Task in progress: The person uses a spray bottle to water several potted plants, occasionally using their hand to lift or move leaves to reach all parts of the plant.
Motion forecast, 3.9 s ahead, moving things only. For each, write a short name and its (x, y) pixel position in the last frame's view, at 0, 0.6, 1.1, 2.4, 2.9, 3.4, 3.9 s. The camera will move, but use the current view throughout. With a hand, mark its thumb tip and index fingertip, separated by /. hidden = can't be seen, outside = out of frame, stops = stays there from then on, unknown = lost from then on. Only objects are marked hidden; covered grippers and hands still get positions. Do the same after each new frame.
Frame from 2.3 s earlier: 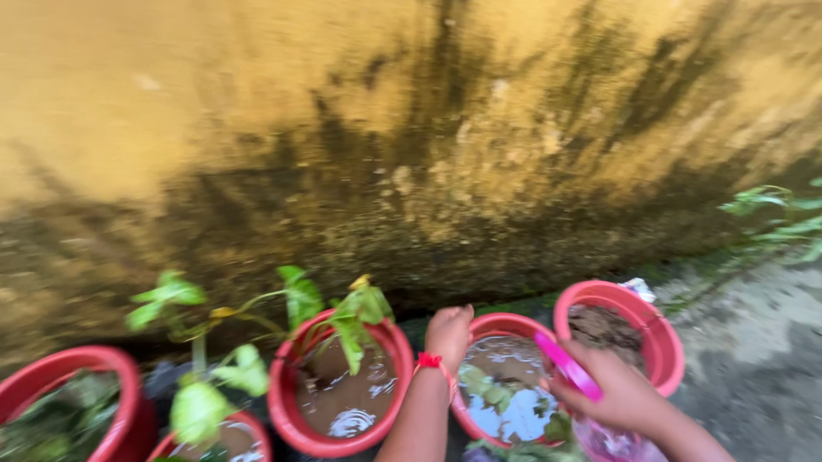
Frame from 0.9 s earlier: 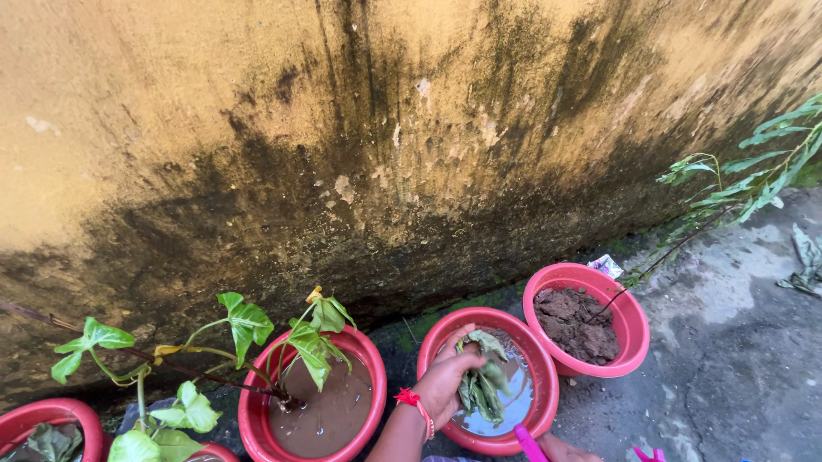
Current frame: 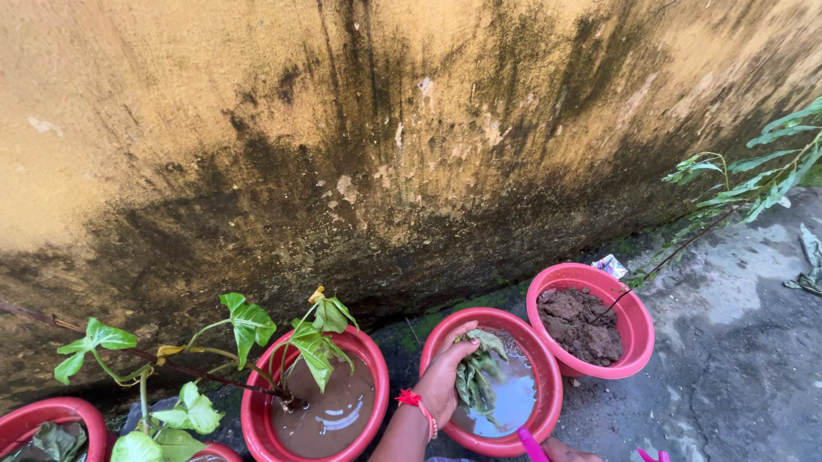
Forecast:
pink spray bottle: (537, 452) (537, 445) (536, 439) (536, 434) (532, 432) stops
left hand: (471, 341)/(477, 325) (472, 362)/(481, 349) (463, 344)/(477, 339) (470, 353)/(484, 359) (470, 346)/(486, 366) (452, 323)/(459, 336) (450, 334)/(478, 343)
right hand: outside/(520, 426) (520, 454)/(529, 422) (514, 450)/(526, 416) (514, 444)/(523, 413) (508, 442)/(523, 423) (506, 447)/(515, 419) (506, 440)/(522, 417)

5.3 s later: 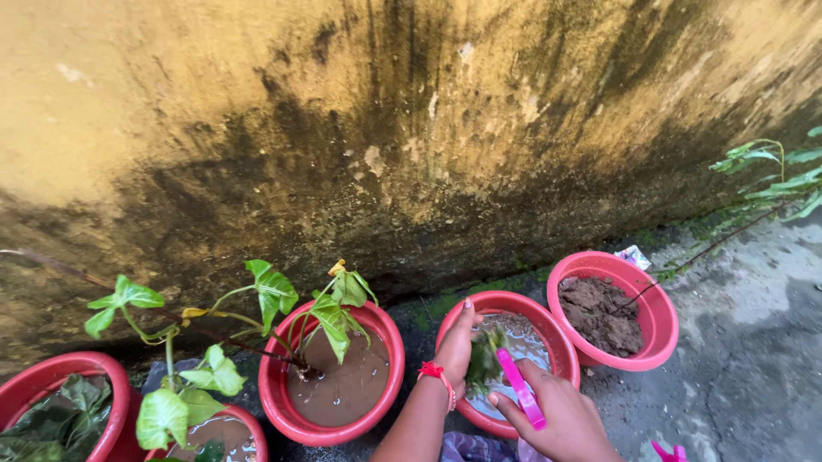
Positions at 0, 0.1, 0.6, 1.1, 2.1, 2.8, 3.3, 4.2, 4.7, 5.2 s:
pink spray bottle: (524, 397) (518, 395) (429, 362) (357, 364) (374, 355) (366, 347) (362, 354) (355, 358) stops
wilted plant with gray-green leaves: (484, 361) (451, 437) stops
left hand: (464, 301)/(486, 318) (458, 298)/(478, 312) (374, 292)/(386, 289) (295, 318)/(316, 309) (323, 310)/(335, 310) (313, 337)/(321, 316) (307, 339)/(309, 319) (311, 335)/(320, 315) stops
right hand: (497, 399)/(516, 363) (488, 398)/(510, 363) (388, 374)/(404, 336) (318, 392)/(333, 329) (344, 381)/(361, 364) (342, 363)/(354, 346) (342, 373)/(352, 348) (328, 379)/(337, 360) (333, 377)/(336, 362) (335, 375)/(336, 355)

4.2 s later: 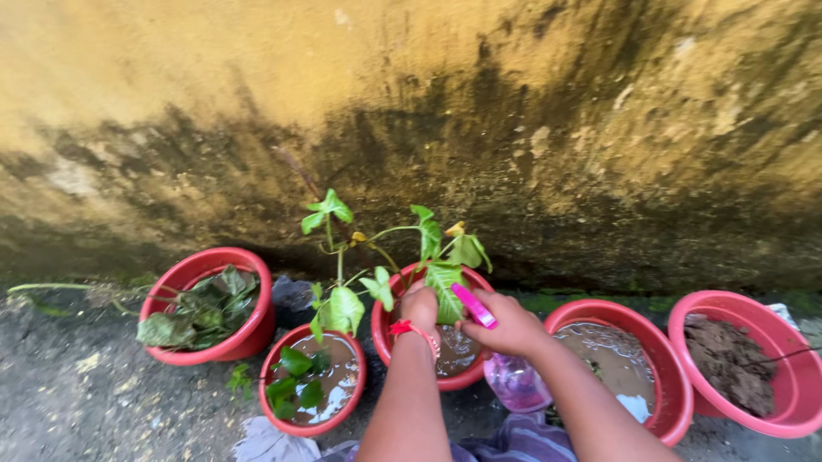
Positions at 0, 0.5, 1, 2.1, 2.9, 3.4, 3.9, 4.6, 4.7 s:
pink spray bottle: (484, 317) (482, 318) (480, 315) (491, 308) (496, 314) (496, 310) (498, 305) (509, 299) (510, 298)
left hand: (434, 289)/(444, 274) (434, 290)/(438, 276) (436, 290)/(443, 275) (444, 274)/(450, 273) (444, 275)/(445, 276) (442, 277)/(449, 275) (450, 279)/(448, 276) (450, 267)/(431, 250) (475, 280)/(444, 254)
right hand: (457, 327)/(464, 314) (460, 327)/(462, 316) (463, 326)/(463, 310) (474, 324)/(475, 315) (468, 331)/(472, 321) (470, 324)/(477, 323) (470, 315)/(481, 318) (482, 306)/(488, 302) (485, 306)/(490, 300)

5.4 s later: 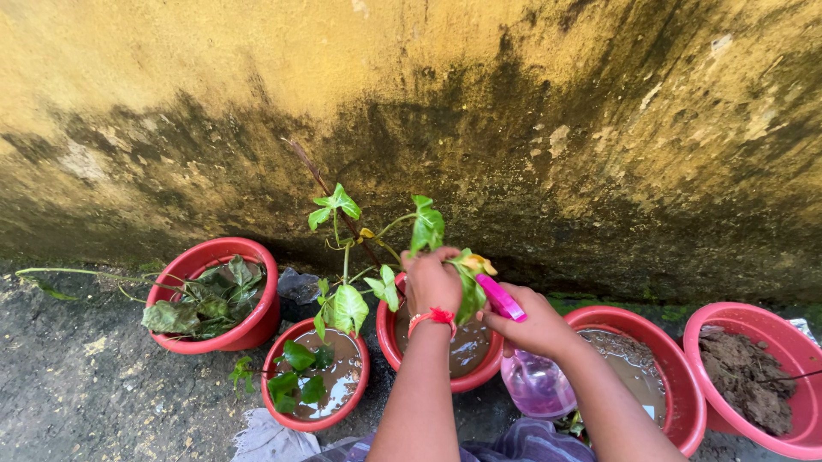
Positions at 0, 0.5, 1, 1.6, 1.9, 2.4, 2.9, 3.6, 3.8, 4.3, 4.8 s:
pink spray bottle: (511, 309) (506, 314) (504, 305) (505, 303) (510, 305) (499, 303) (490, 307) (488, 305) (484, 314) (486, 309) (491, 303)
left hand: (445, 264)/(457, 249) (434, 247)/(446, 236) (448, 259)/(447, 234) (437, 262)/(413, 232) (458, 280)/(419, 252) (454, 232)/(432, 227) (434, 262)/(432, 243) (427, 277)/(432, 244) stops
right hand: (480, 318)/(489, 312) (473, 322)/(478, 314) (472, 312)/(480, 309) (477, 310)/(484, 310) (473, 308)/(483, 299) (464, 302)/(476, 292) (452, 310)/(468, 297) (449, 311)/(462, 303) (442, 322)/(455, 299) (448, 313)/(462, 299) (457, 302)/(467, 299)

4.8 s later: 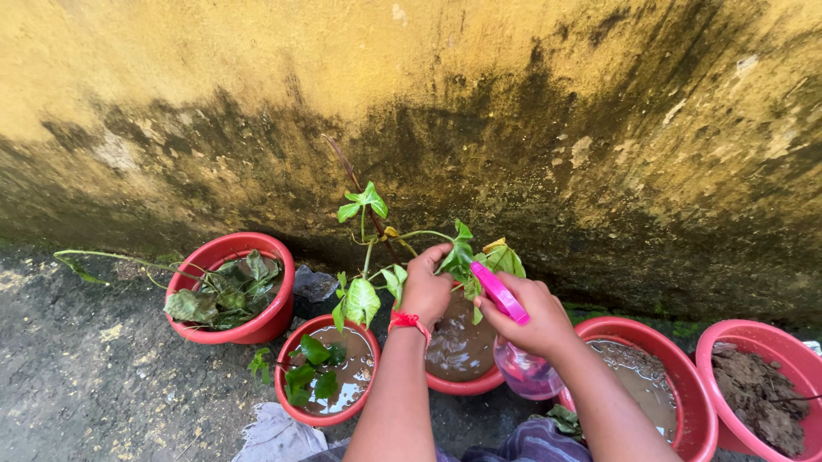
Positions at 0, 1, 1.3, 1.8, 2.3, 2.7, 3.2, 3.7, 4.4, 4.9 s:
pink spray bottle: (511, 307) (506, 322) (508, 320) (499, 326) (498, 327) (498, 324) (500, 327) (497, 333) (498, 335) (503, 330)
left hand: (451, 276)/(454, 244) (424, 262)/(378, 238) (423, 264)/(382, 230) (414, 268)/(379, 233) (419, 265)/(383, 230) (414, 267)/(367, 238) (420, 253)/(397, 252) (422, 263)/(408, 258) (424, 258)/(364, 274) (422, 259)/(410, 268)
right hand: (478, 304)/(487, 302) (469, 325)/(472, 313) (470, 321)/(477, 313) (462, 337)/(472, 325) (460, 337)/(471, 327) (462, 333)/(475, 329) (464, 338)/(472, 329) (465, 349)/(475, 343) (467, 353)/(473, 339) (469, 349)/(482, 332)

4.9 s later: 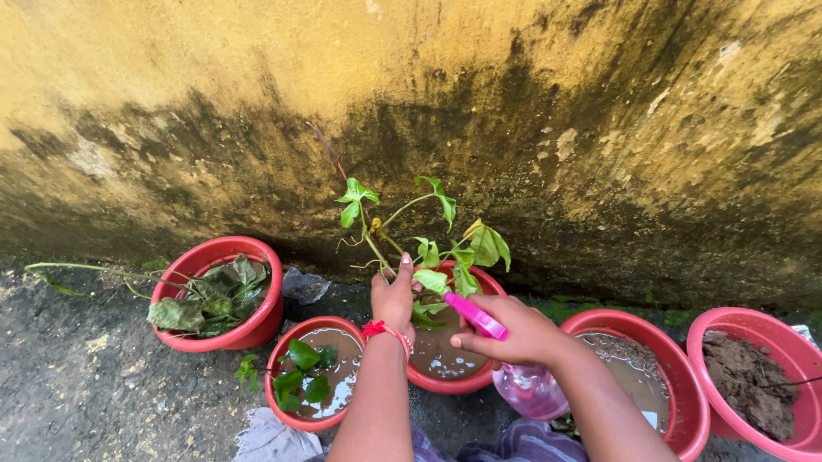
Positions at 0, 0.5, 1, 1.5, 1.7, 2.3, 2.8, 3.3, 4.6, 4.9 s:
pink spray bottle: (489, 326) (488, 316) (487, 315) (484, 323) (483, 325) (489, 314) (484, 326) (492, 317) (347, 396) (348, 393)
left hand: (407, 257)/(397, 266) (397, 264)/(387, 260) (393, 269)/(386, 260) (390, 262)/(388, 265) (388, 262)/(388, 262) (386, 255)/(380, 254) (381, 253)/(379, 251) (362, 249)/(374, 254) (276, 381)/(278, 379) (291, 378)/(285, 371)
right hand: (456, 347)/(469, 329) (453, 329)/(473, 325) (454, 328)/(470, 324) (449, 340)/(462, 331) (453, 340)/(467, 338) (452, 324)/(467, 316) (450, 345)/(459, 338) (451, 328)/(459, 315) (334, 438)/(346, 409) (332, 429)/(345, 397)

